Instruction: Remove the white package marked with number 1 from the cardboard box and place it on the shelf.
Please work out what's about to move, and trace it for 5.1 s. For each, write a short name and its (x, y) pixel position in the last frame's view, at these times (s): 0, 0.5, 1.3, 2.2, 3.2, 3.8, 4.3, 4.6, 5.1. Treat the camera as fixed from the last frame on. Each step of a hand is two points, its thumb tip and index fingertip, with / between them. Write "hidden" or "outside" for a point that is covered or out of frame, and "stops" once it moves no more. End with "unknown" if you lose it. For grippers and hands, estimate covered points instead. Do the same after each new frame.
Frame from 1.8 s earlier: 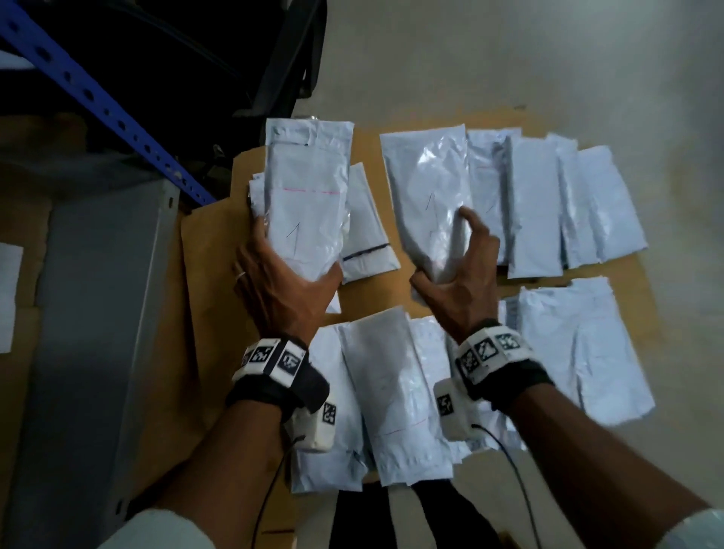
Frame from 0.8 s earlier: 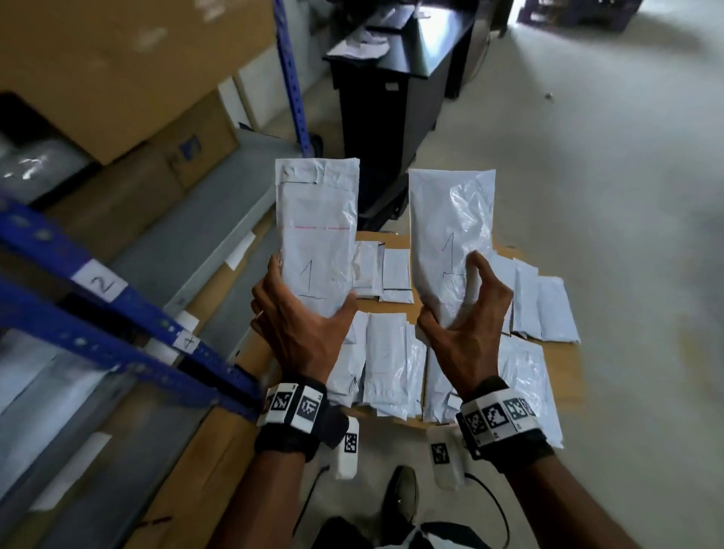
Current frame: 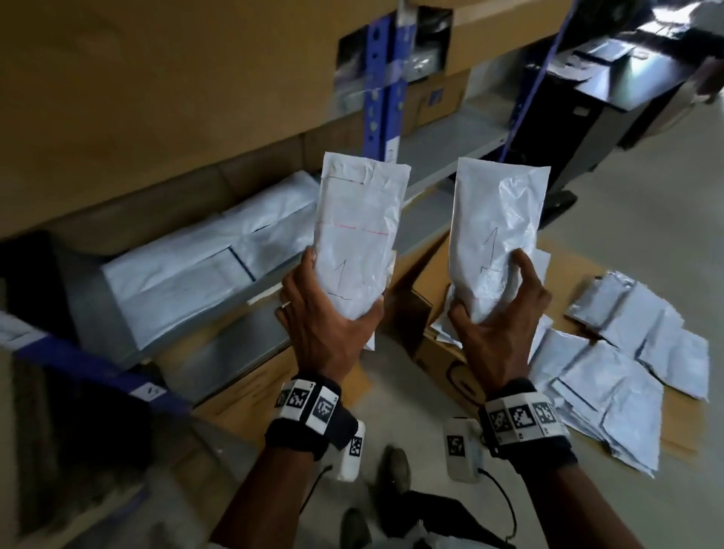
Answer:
white package marked 1 with red line: (356, 234) (258, 239) (188, 237) (175, 242) (187, 237) (197, 237) (201, 231) (205, 232) (205, 226)
glossy white package marked 1: (496, 234) (383, 220) (323, 229) (311, 190) (283, 205) (270, 222) (268, 220) (258, 222) (261, 221)
left hand: (384, 303)/(313, 253) (296, 301)/(218, 263) (208, 286)/(158, 243) (179, 267)/(161, 248) (192, 253)/(165, 226) (205, 248)/(181, 229) (201, 238)/(172, 225) (202, 239)/(176, 235) (200, 234)/(167, 227)
right hand: (458, 298)/(515, 260) (361, 278)/(409, 232) (299, 271)/(339, 242) (286, 199)/(320, 184) (283, 196)/(294, 184) (252, 196)/(283, 193) (245, 197)/(271, 209) (229, 203)/(246, 210) (231, 189)/(248, 196)

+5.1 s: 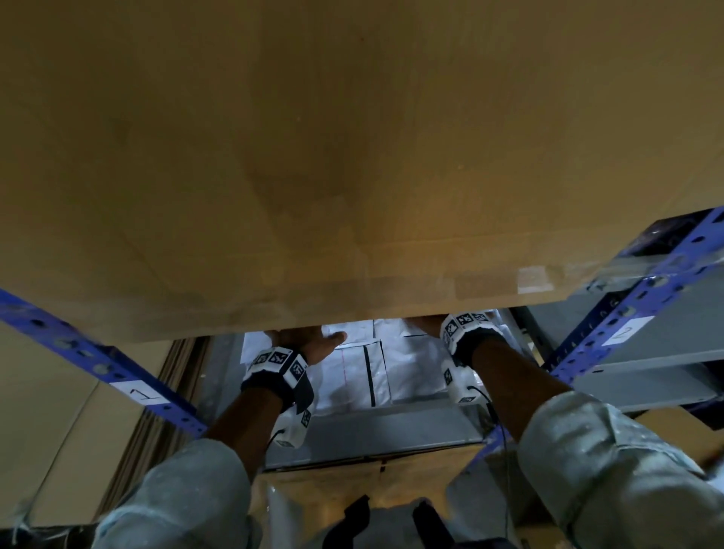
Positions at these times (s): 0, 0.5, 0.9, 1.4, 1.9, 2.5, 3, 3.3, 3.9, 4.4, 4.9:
white package marked 1 with red line: (352, 331) (344, 333) (340, 333) (314, 336) stops
glossy white package marked 1: (409, 327) (407, 328) (409, 328) (425, 306) stops
left hand: (344, 330)/(319, 305) (339, 333)/(294, 307) (336, 331)/(293, 306) (315, 305)/(306, 307) (329, 353)/(319, 357) (521, 509)/(512, 507) outside outside outside (716, 487)/(702, 488) (717, 493)/(695, 466)
right hand: (395, 296)/(409, 296) (397, 298)/(411, 311) (402, 297)/(428, 302) (412, 294)/(442, 277) (422, 386)/(423, 387) outside outside outside outside outside outside

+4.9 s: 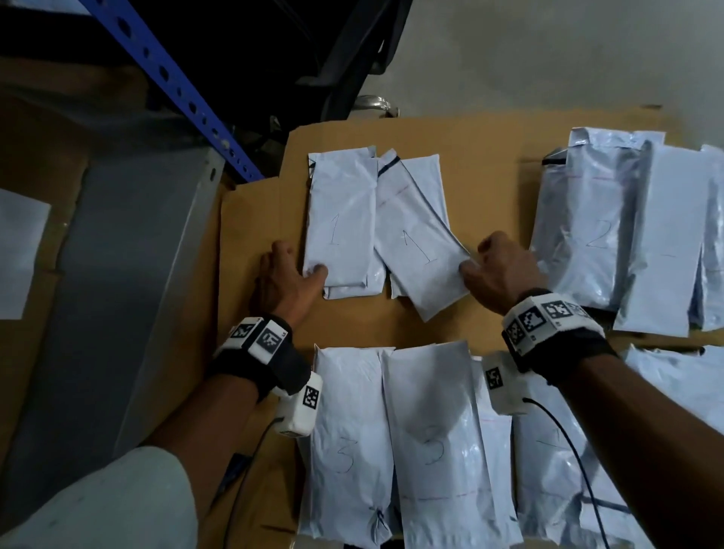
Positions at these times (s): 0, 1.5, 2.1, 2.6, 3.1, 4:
plain white package marked 1: (340, 218) (331, 180) hidden hidden hidden hidden
white package marked 1 with black stripe: (416, 235) (447, 198) outside hidden hidden hidden
left hand: (326, 263)/(296, 250) (365, 246)/(281, 194) unknown
right hand: (464, 262)/(480, 254) (444, 281)/(487, 216) unknown

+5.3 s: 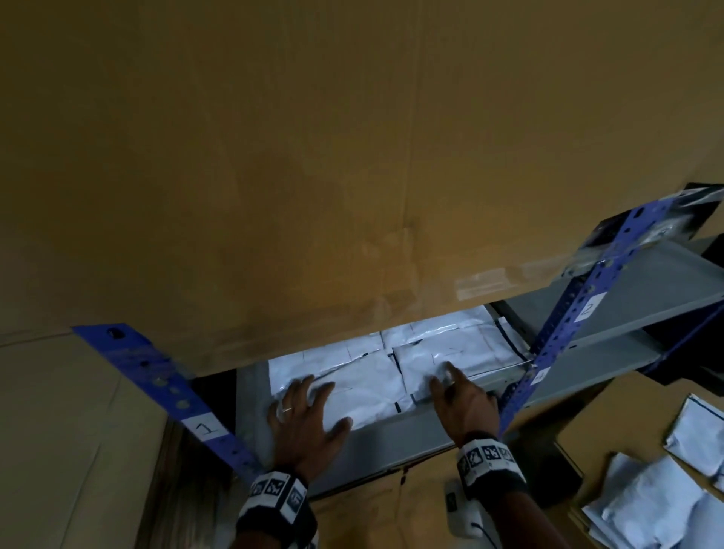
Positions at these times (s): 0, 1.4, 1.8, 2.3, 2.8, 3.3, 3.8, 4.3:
white package marked 1 with black stripe: (462, 354) (452, 359) stops
left hand: (349, 426)/(334, 392) (342, 419)/(340, 387) (352, 387)/(334, 359) (348, 368)/(322, 349) (347, 367)/(324, 346) (357, 384)/(326, 356) (358, 387)/(331, 359) (361, 381)/(338, 354)
right hand: (433, 376)/(446, 363) (436, 353)/(472, 338) (436, 336)/(469, 319) (409, 342)/(431, 319) (431, 328)/(455, 314) (449, 340)/(474, 322) (446, 342)/(471, 323) (453, 360)/(475, 345)

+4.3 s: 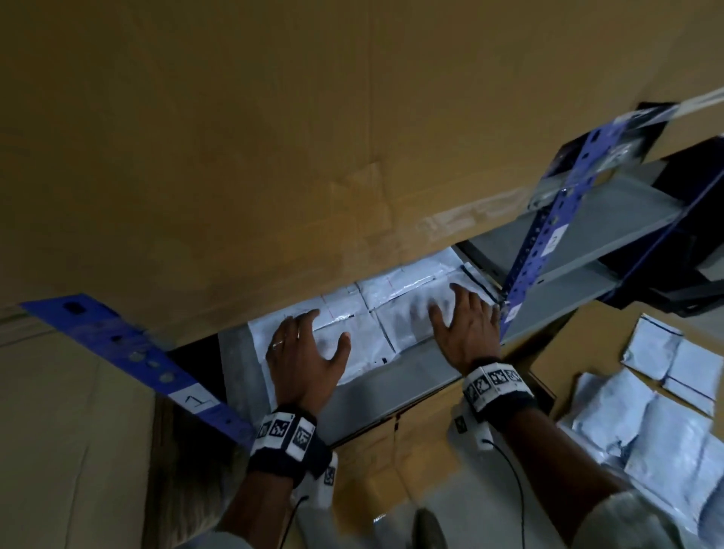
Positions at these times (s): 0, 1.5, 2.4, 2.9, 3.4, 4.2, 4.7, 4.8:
white package marked 1 with black top stripe and red line: (652, 346) (652, 346) (652, 346) (652, 346) (652, 346) (638, 358) stops
white package marked 1 with black bottom stripe: (693, 376) (693, 376) (693, 376) (693, 376) (693, 376) (723, 385) stops
left hand: (346, 335)/(320, 313) outside outside (687, 358)/(669, 352) (655, 360)/(632, 361) (649, 366)/(640, 346) (655, 383)/(631, 338) (656, 382)/(623, 342)
right hand: (433, 304)/(452, 288) outside outside outside (694, 405)/(699, 385) (714, 394)/outside (696, 402)/outside (697, 403)/outside

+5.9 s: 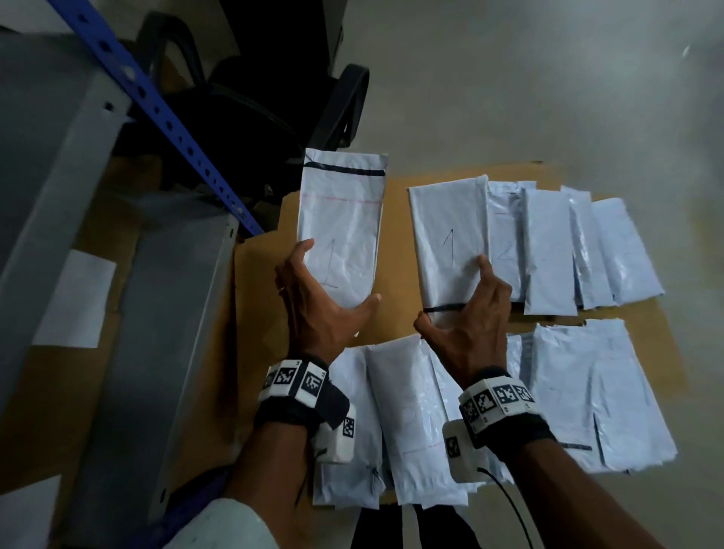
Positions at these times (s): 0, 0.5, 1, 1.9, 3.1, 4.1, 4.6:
white package marked 1 with black top stripe and red line: (339, 229) (373, 277) hidden hidden hidden hidden hidden
white package marked 1 with black bottom stripe: (451, 247) (556, 293) outside hidden hidden outside hidden
left hand: (378, 297)/(313, 246) (432, 395)/(308, 302) unknown
right hand: (421, 317)/(482, 261) (487, 390)/(600, 316) outside unknown

